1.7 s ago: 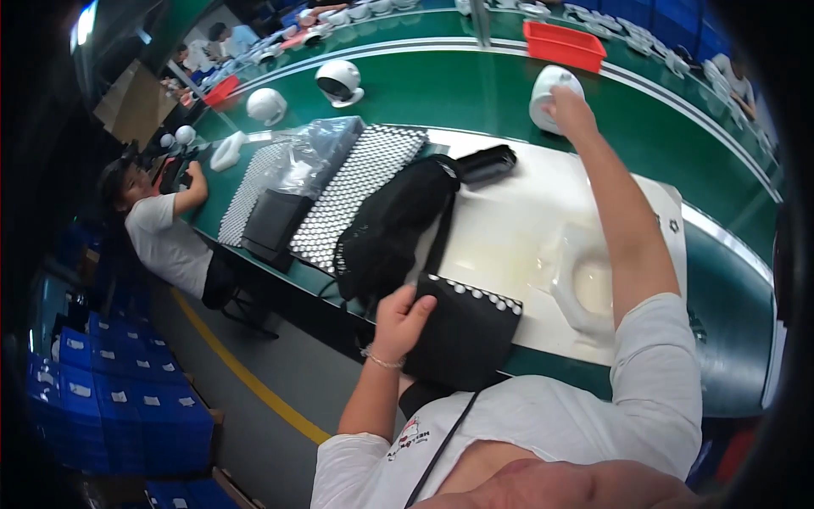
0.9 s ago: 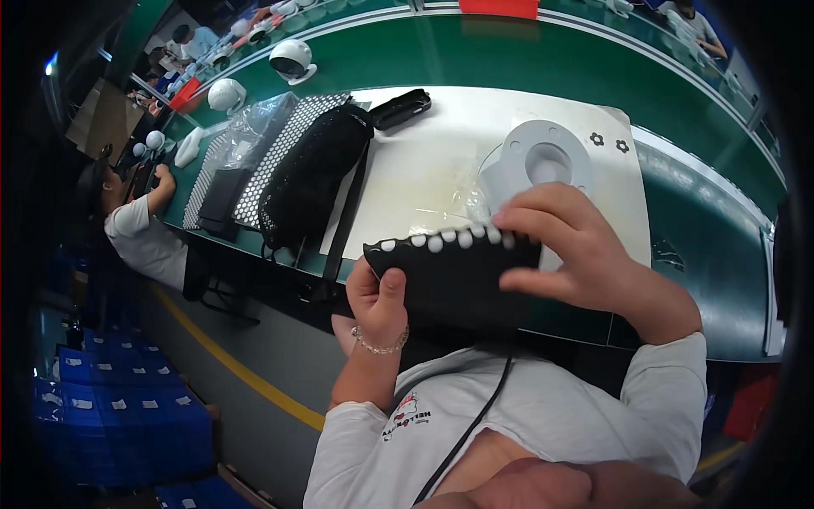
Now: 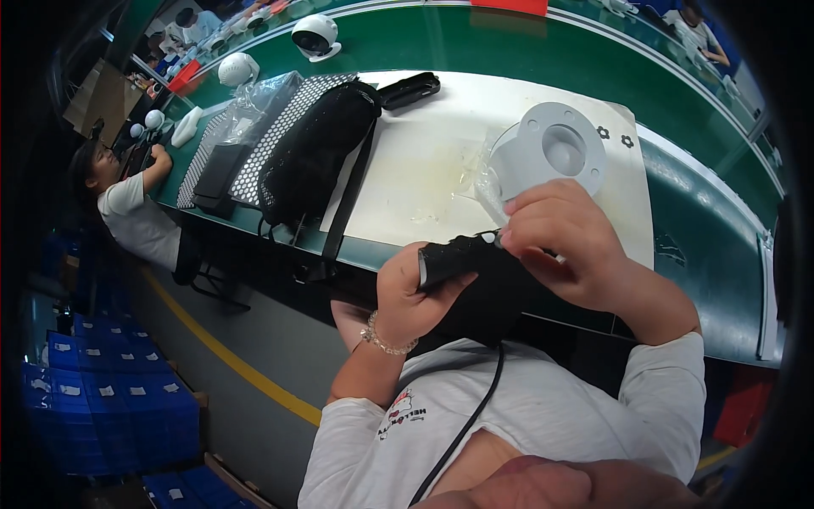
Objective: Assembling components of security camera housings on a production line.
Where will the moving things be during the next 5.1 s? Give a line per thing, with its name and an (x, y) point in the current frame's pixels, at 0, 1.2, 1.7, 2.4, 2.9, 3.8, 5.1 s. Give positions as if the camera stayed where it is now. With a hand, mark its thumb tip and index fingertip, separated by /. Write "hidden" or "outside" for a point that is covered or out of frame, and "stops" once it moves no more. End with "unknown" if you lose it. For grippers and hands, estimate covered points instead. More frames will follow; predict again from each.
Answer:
black sheet of adhesive pads: (477, 286) (493, 284) (475, 273) stops
left hand: (469, 274)/(465, 255) (471, 275)/(472, 255) (455, 251)/(455, 234) (456, 253)/(457, 235) (459, 252)/(460, 235) (461, 257)/(462, 239) (461, 259)/(461, 242)
right hand: (525, 253)/(516, 242) (571, 170)/(587, 99) (582, 119)/(587, 53) (583, 143)/(570, 79) (553, 132)/(532, 77) (559, 210)/(565, 192) (569, 213)/(574, 198)

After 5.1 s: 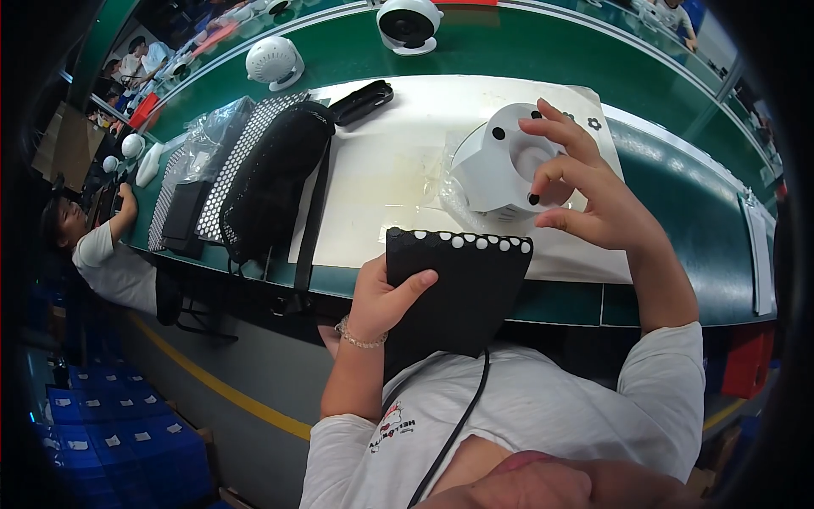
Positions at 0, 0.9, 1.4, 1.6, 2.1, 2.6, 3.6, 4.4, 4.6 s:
black sheet of adhesive pads: (455, 290) (459, 311) (475, 294) (474, 292) (471, 294) (473, 290) (462, 292) (440, 295) (435, 294)
white round camera housing: (509, 165) (509, 165) (509, 165) (509, 165) (509, 165) (509, 165) (663, 86) (715, 123) (715, 123)
left hand: (434, 275)/(432, 256) (445, 289)/(443, 273) (447, 291)/(445, 272) (447, 290)/(444, 271) (445, 294)/(442, 274) (443, 290)/(441, 271) (434, 297)/(434, 279) (408, 292)/(405, 262) (406, 289)/(400, 261)
right hand: (542, 214)/(545, 198) (434, 258)/(429, 243) (520, 228)/(527, 220) (574, 175)/(580, 167) (577, 202)/(582, 185) (565, 135)/(557, 110) (630, 109)/(635, 106) (606, 112)/(605, 109) (602, 114)/(600, 112)

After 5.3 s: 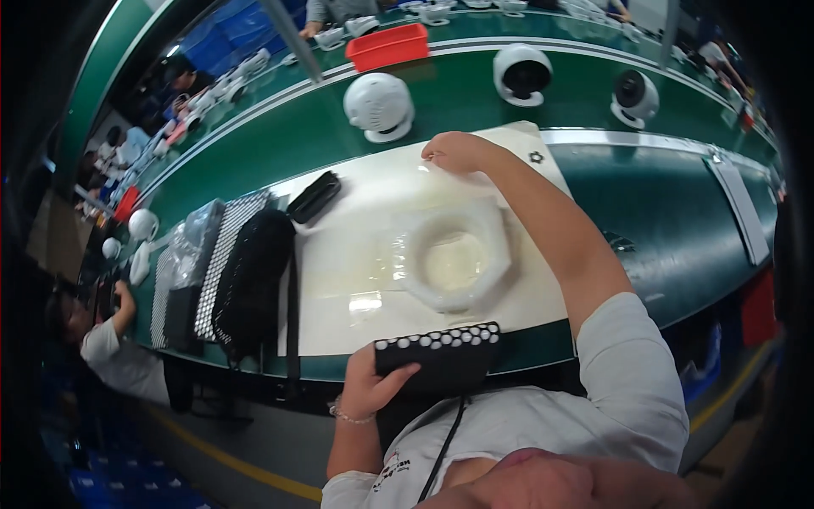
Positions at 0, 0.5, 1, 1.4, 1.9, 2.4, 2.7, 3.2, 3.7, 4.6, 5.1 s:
black sheet of adhesive pads: (439, 359) (444, 354) (442, 356) (437, 358) (413, 366) (409, 367) (419, 380) (391, 361) (407, 360) (436, 358) (438, 360)
white round camera housing: (379, 106) (379, 106) (431, 170) (442, 248) stops
left hand: (416, 366)/(409, 348) (421, 360)/(412, 351) (418, 361)/(411, 348) (412, 362)/(406, 344) (418, 364)/(410, 346) (419, 364)/(412, 353) (418, 360)/(408, 355) (415, 360)/(405, 354) (409, 351)/(402, 331) (411, 360)/(402, 346) (414, 359)/(405, 344)
right hand: (436, 158)/(428, 155) (390, 158)/(392, 134) (442, 115)/(441, 120) (465, 260)/(456, 227) (420, 355)/(414, 344) (411, 359)/(387, 359) (394, 364)/(356, 367) (397, 390)/(365, 386) (394, 374)/(359, 377) (440, 282)/(425, 257) (460, 185)/(447, 108)

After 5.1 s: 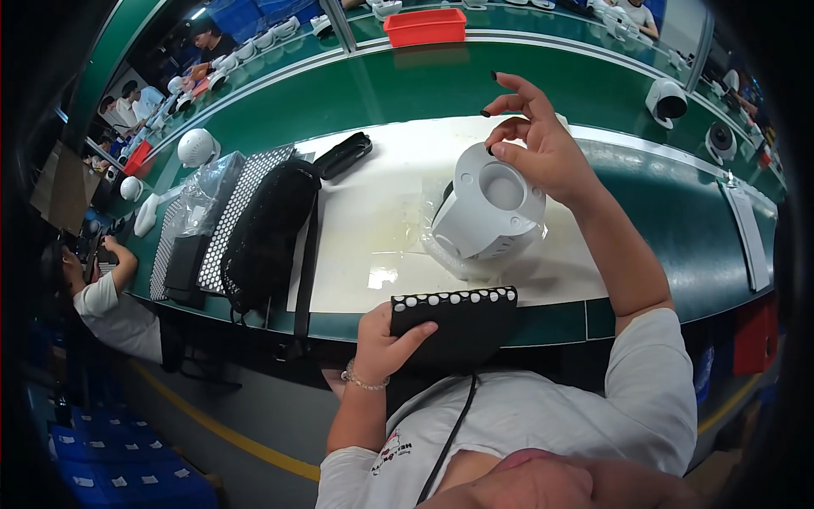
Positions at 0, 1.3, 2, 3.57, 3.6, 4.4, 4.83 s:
white round camera housing: (486, 204) (486, 204) (486, 204) (486, 204) (486, 204) (486, 204) (501, 153)
right hand: (501, 151)/(496, 79) (486, 177)/(465, 148) (545, 182)/(545, 184) (499, 311)/(500, 306) (505, 299)/(507, 292) (530, 229)/(530, 194) (531, 99)/(520, 102)

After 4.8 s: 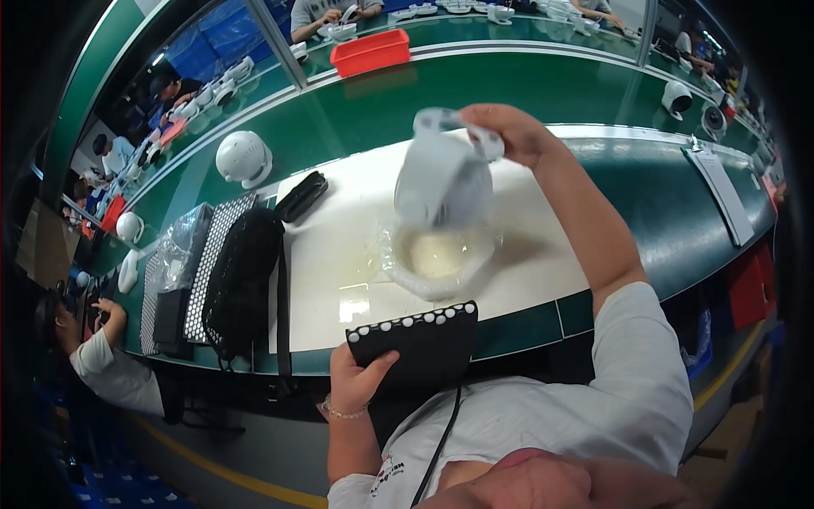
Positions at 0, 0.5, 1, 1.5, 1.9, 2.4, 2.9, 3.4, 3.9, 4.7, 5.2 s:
black sheet of adhesive pads: (417, 349) (420, 345) (406, 341) (391, 338) (362, 344) (365, 345) (398, 344) (432, 343) (437, 340) (409, 338) (408, 338)
white round camera housing: (445, 172) (524, 85) (589, 93) stops
white round camera housing: (243, 159) (243, 159) (243, 159) (243, 159) (243, 159) (243, 159) (243, 159) (243, 159) (338, 102) (406, 228) (406, 228)
left hand: (394, 353)/(389, 338) (396, 350)/(390, 336) (388, 356)/(379, 329) (384, 354)/(384, 338) (385, 359)/(384, 340) (384, 355)/(385, 344) (388, 355)/(376, 328) (407, 354)/(399, 338) (415, 350)/(408, 342) (381, 342)/(376, 327) (383, 346)/(367, 321)
right hand: (470, 111)/(460, 116) (505, 115)/(510, 121) (490, 285)/(465, 282) (598, 338)/(598, 388) (610, 318)/(618, 371) (604, 315)/(614, 365) (491, 289)/(467, 307) (351, 179)/(347, 174) (354, 146)/(352, 122) (446, 210)/(439, 176) (435, 298)/(414, 280)

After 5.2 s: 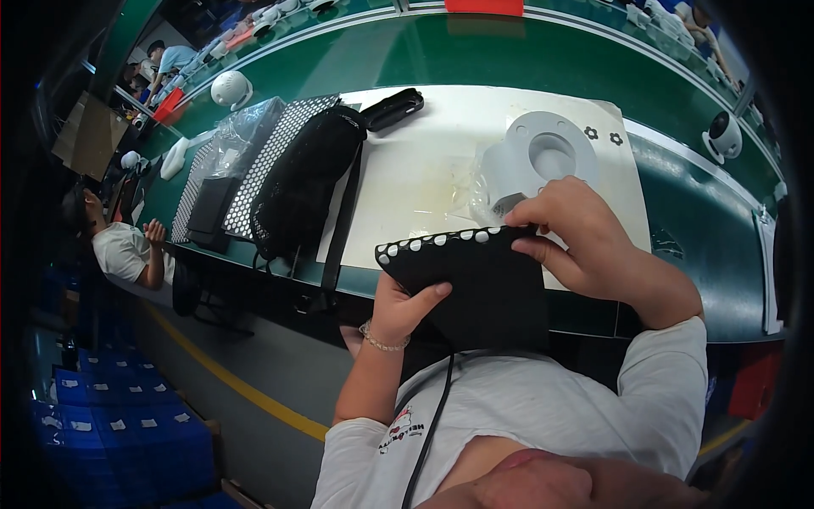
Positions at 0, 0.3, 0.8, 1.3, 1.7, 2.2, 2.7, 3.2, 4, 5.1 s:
black sheet of adhesive pads: (476, 285) (477, 291) (473, 299) (475, 302) (478, 300) (484, 297) (483, 297) (485, 297) (486, 296) (476, 323)
left hand: (447, 286)/(439, 255) (450, 288)/(445, 266) (456, 293)/(455, 274) (460, 297)/(460, 275) (458, 297)/(456, 275) (456, 295)/(455, 275) (457, 295)/(455, 277) (459, 294)/(457, 277) stops
right hand: (527, 251)/(517, 225) (532, 244)/(533, 233) (511, 263)/(482, 234) (502, 272)/(475, 244) (522, 225)/(509, 182) (574, 123)/(569, 52) (578, 124)/(569, 52) (554, 116)/(541, 70) (559, 188)/(560, 178) (467, 276)/(464, 266)

